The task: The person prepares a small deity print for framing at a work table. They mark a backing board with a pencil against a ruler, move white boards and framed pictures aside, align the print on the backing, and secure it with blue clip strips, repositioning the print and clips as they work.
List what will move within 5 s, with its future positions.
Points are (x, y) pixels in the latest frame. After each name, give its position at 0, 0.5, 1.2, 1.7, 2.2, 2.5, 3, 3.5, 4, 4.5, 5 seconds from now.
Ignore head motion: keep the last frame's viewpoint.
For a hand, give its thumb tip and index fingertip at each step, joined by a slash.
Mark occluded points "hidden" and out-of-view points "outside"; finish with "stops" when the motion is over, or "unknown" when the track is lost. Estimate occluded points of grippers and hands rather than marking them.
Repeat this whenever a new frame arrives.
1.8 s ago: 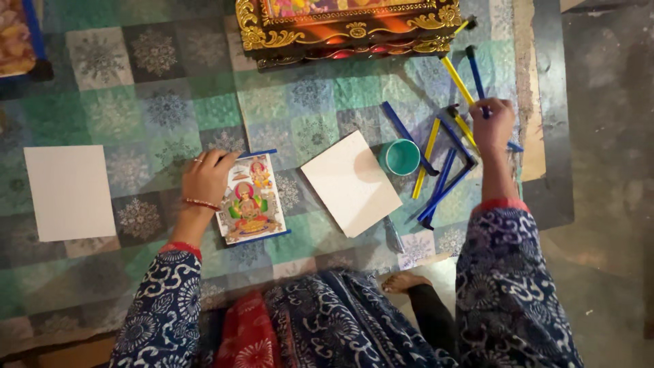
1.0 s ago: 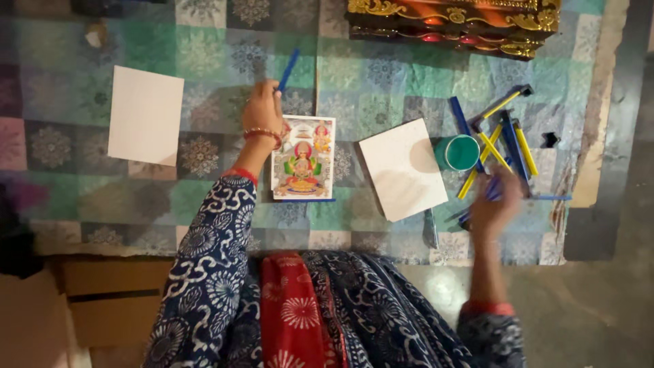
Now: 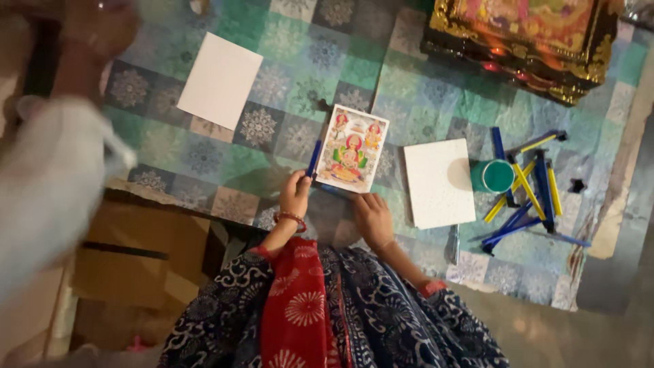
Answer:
blue clip strip: (313, 164) (315, 160) (325, 157) (326, 162) (328, 159) (342, 157) (363, 168) (367, 171) (388, 183) (467, 176) (460, 174)
blue clip strip: (337, 191) (343, 194) (345, 186) (341, 191) (345, 200) (348, 205) (345, 198) (345, 198) (366, 206) (459, 207) (457, 201)
left hand: (310, 173)/(309, 168) (316, 165)/(312, 162) (325, 162)/(321, 157) (324, 167)/(323, 164) (327, 163)/(328, 164) (339, 169)/(341, 166) (353, 180)/(360, 174) (359, 184)/(363, 174) (375, 200)/(377, 185) (325, 172)/(313, 158) (276, 167)/(224, 138)
right hand: (355, 207)/(353, 199) (359, 202)/(358, 196) (363, 189)/(362, 183) (352, 200)/(355, 190) (339, 201)/(337, 188) (349, 186)/(355, 180) (362, 176)/(367, 175) (365, 176)/(376, 170) (383, 190)/(380, 185) (461, 184)/(474, 182) (351, 184)/(388, 155)

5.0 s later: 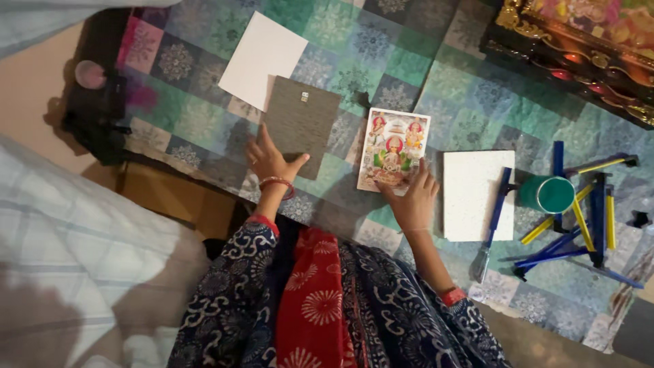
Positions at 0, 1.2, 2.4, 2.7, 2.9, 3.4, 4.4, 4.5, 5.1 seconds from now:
small deity print: (393, 152) (379, 145) (393, 144) (383, 146) (361, 150) (394, 167) (486, 200) (489, 199) (483, 201)
grey backing board with hanger: (299, 128) (371, 135) (393, 141) (381, 146) (356, 148) (383, 155) (370, 159) (380, 188) (384, 181)
left hand: (307, 157)/(259, 123) (322, 150)/(330, 138) (338, 162)/(345, 151) (331, 161)/(335, 153) (319, 159)/(321, 153) (359, 168)/(358, 160) (335, 160)/(336, 156) (345, 171)/(348, 169) (355, 168)/(357, 165)
right hand: (381, 185)/(424, 160) (405, 172)/(414, 161) (412, 172)/(423, 165) (413, 177)/(422, 168) (426, 191)/(434, 184) (387, 180)/(415, 163) (512, 191)/(518, 190) (516, 189)/(524, 188) (477, 211)/(525, 183)

